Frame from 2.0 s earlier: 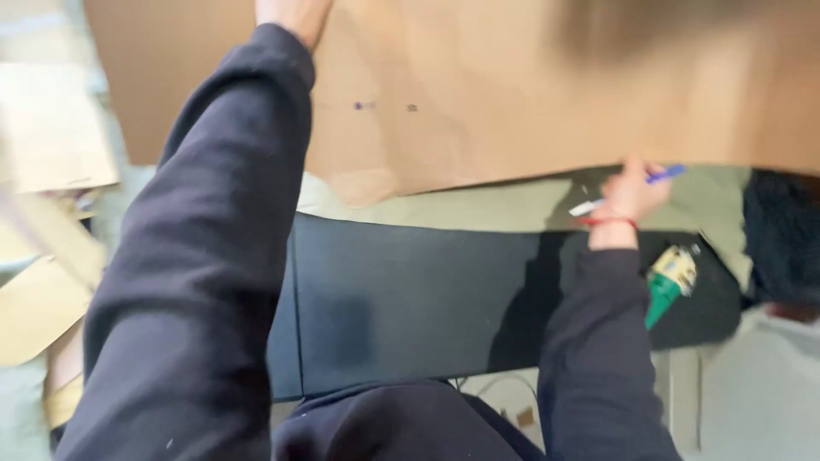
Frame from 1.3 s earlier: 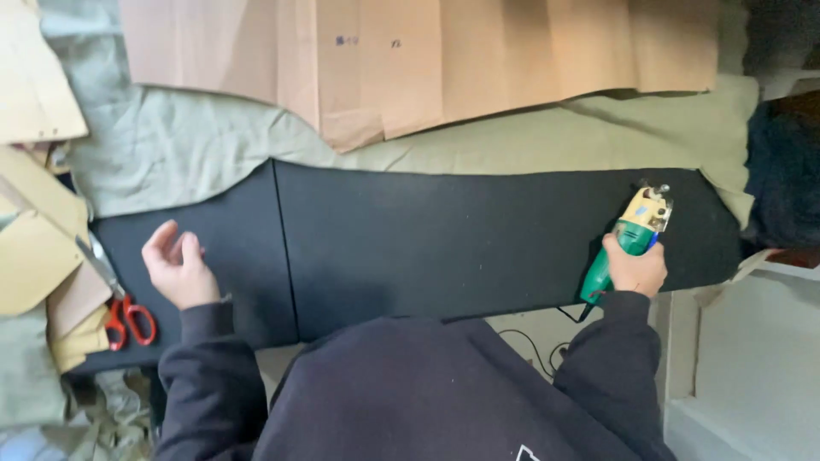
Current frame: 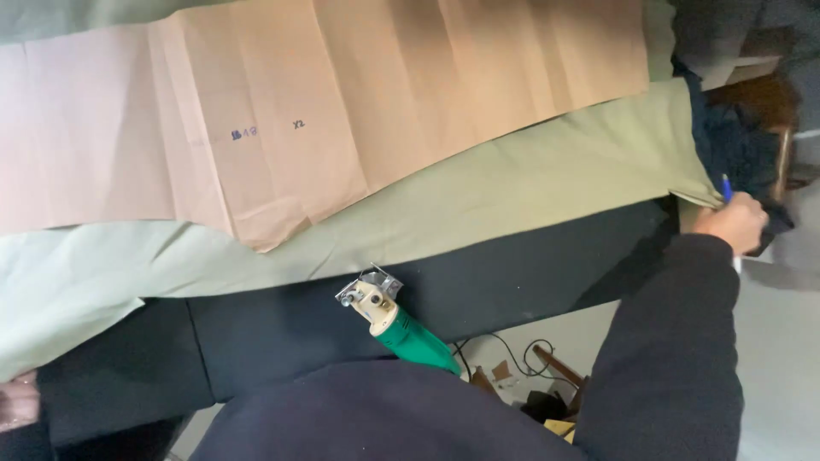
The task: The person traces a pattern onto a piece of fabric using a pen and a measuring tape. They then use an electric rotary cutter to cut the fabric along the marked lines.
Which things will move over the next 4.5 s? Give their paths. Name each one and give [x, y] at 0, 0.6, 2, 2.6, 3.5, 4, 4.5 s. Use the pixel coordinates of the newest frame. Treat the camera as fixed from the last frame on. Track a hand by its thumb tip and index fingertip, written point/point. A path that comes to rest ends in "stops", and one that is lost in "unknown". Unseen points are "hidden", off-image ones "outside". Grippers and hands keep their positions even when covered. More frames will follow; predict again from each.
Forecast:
brown paper trouser pattern: [320, 115] [320, 115] [320, 115] [325, 187] [305, 206] [290, 217] [301, 215]
large olive green fabric sheet: [397, 224] [396, 266] [313, 365] stops
blue pen with white cap: [729, 205] [671, 243] [468, 306] [482, 277] [514, 222] [504, 228] [542, 219]
green electric rotary cutter: [400, 327] [400, 327] [462, 306] [432, 318] stops
right hand: [711, 214]/[728, 212] [660, 256]/[676, 246] [438, 329]/[461, 292] [452, 287]/[459, 266] [500, 187]/[509, 200] [490, 196]/[503, 208] [534, 184]/[528, 191]

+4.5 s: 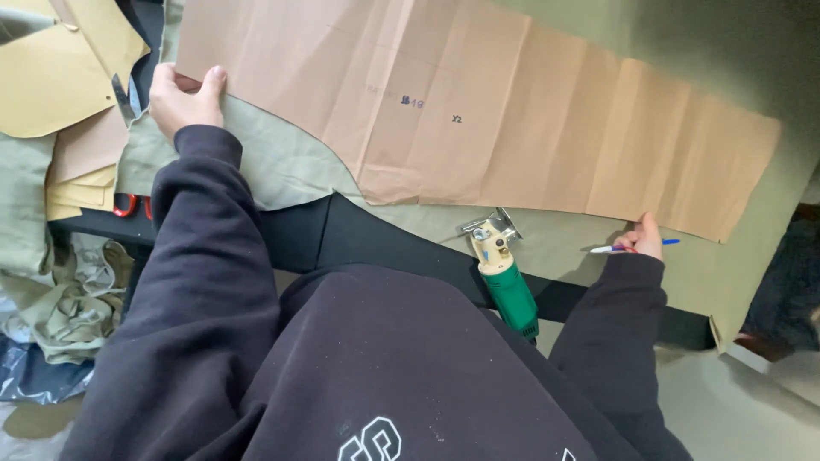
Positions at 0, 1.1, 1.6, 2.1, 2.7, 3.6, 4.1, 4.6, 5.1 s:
blue pen with white cap: [634, 246] [648, 253] [649, 252] [636, 256] stops
left hand: [218, 72]/[193, 76] [206, 86]/[183, 89] [196, 87]/[184, 90] [180, 89]/[173, 86] [176, 89]/[169, 84] [193, 80]/[179, 86] stops
right hand: [647, 211]/[636, 215] [658, 219]/[654, 221] [656, 216]/[653, 224] [647, 222]/[643, 228] stops

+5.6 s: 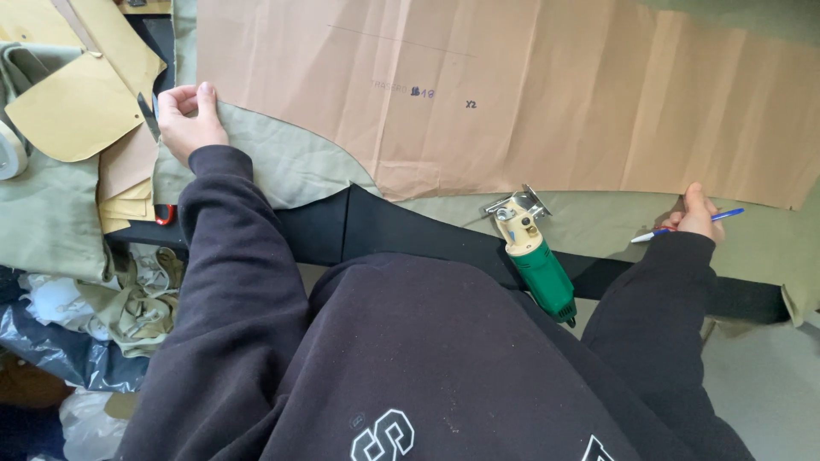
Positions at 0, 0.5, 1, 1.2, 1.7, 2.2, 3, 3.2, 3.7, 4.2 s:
brown paper trouser pattern: [491, 99] [494, 98] [496, 96] [494, 97] [471, 89] [483, 97] [485, 77] stops
blue pen with white cap: [687, 225] [689, 225] [689, 225] [687, 226] [671, 225] [644, 136] outside outside outside [729, 80]
left hand: [205, 87]/[196, 96] [203, 89]/[194, 99] [207, 87]/[197, 96] [204, 90]/[195, 99] [459, 135]/[470, 120] [475, 144]/[500, 113] [429, 96]/[413, 47] [346, 76]/[304, 34] [284, 84]/[225, 51] [225, 46]/[175, 36]
right hand: [698, 189]/[694, 195] [696, 188]/[695, 198] [700, 187]/[695, 198] [696, 187]/[689, 199] [686, 190]/[682, 199] [694, 153]/[661, 128] outside [798, 98]/outside [813, 99]/outside [682, 88]/[707, 57]

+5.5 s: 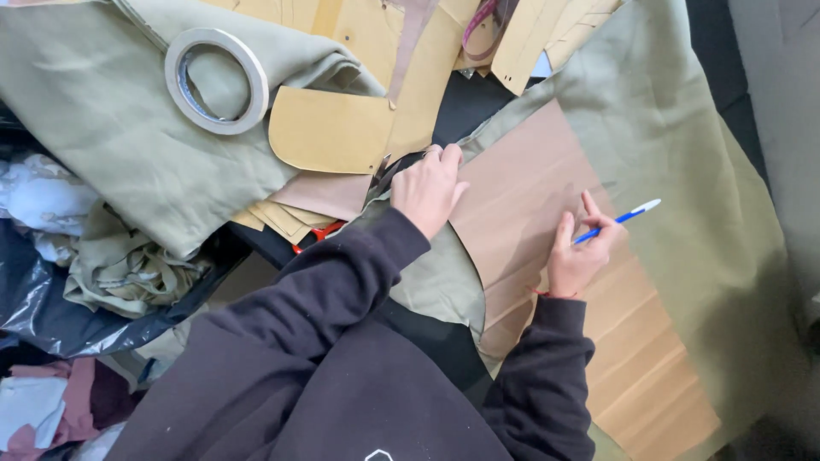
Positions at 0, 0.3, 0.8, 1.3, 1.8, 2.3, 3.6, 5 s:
blue pen with white cap: [618, 222] [587, 258] [606, 280] [695, 285] [658, 243] [658, 239] [489, 162] [625, 193]
left hand: [464, 182]/[453, 163] [461, 163]/[448, 159] [461, 192]/[469, 189] [479, 277]/[497, 266] [476, 282]/[485, 286] [482, 289]/[497, 295] [486, 251]/[485, 199] [532, 211]/[553, 136]
right hand: [567, 212]/[589, 215] [546, 253]/[561, 260] [581, 270]/[594, 253] [683, 272]/[679, 281] [628, 250]/[636, 246] [631, 249]/[636, 247] [463, 165]/[462, 159] [610, 177]/[610, 173]

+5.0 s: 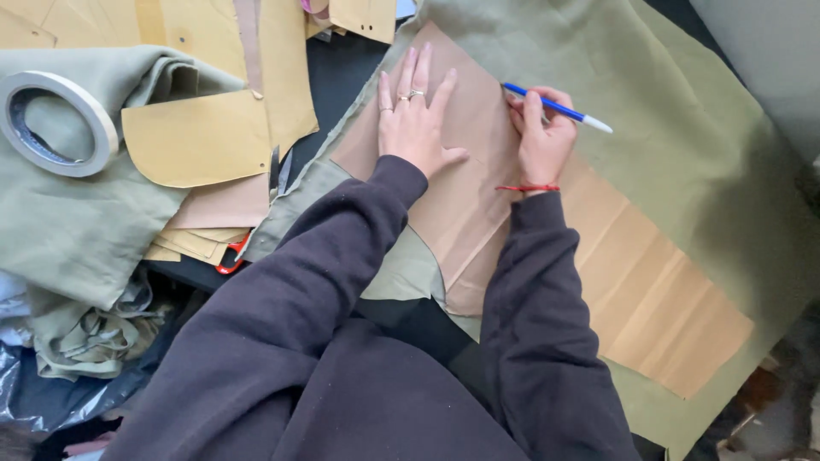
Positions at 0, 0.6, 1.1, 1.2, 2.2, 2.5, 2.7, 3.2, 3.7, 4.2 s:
blue pen with white cap: [556, 108] [629, 180] [710, 275] [724, 292] [717, 380] [651, 387] [656, 383] [722, 415] [692, 371] [697, 368]
left hand: [464, 157]/[453, 70] [566, 263]/[591, 227] [609, 301]/[640, 275] [625, 313]/[659, 291] [654, 341]/[690, 322] [663, 354]/[699, 343] [665, 362]/[700, 353] [668, 365]/[702, 353] [653, 346]/[680, 338] [502, 299]/[522, 282]
right hand: [534, 95]/[534, 91] [617, 175]/[616, 169] [697, 263]/[694, 259] [710, 279]/[707, 275] [710, 367]/[707, 364] [635, 375]/[640, 371] [645, 376]/[650, 373] [697, 401]/[697, 398] [688, 367]/[683, 363] [686, 353]/[679, 351]

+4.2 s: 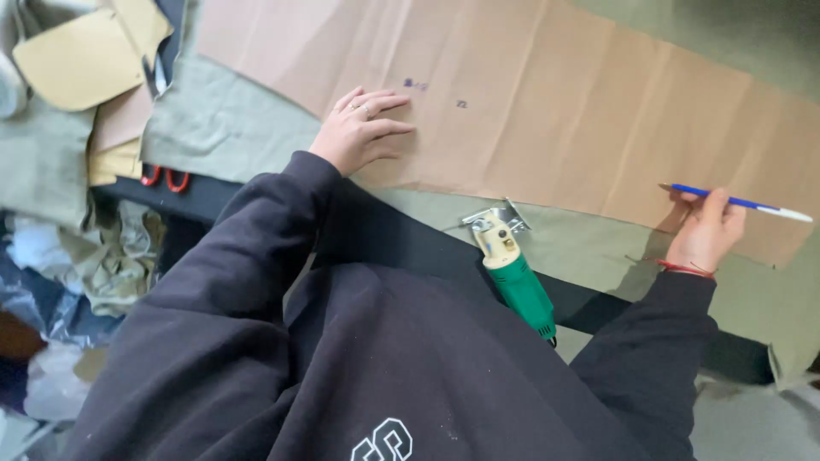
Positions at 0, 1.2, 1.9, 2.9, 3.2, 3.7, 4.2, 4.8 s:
blue pen with white cap: [735, 201] [542, 180] [686, 205] [351, 118] [310, 73] [224, 28] outside [339, 97]
left hand: [398, 155]/[411, 128] [370, 190]/[410, 140] [374, 192]/[410, 139] [437, 188]/[427, 163] [422, 184]/[414, 152] [423, 185]/[415, 151] [409, 200]/[415, 189] outside
right hand: [714, 186]/[703, 187] [528, 191]/[519, 184] [660, 212]/[654, 208] [351, 145]/[349, 145] [317, 102]/[316, 100] [235, 51]/[228, 46] [173, 15]/[168, 11] [326, 100]/[329, 97]

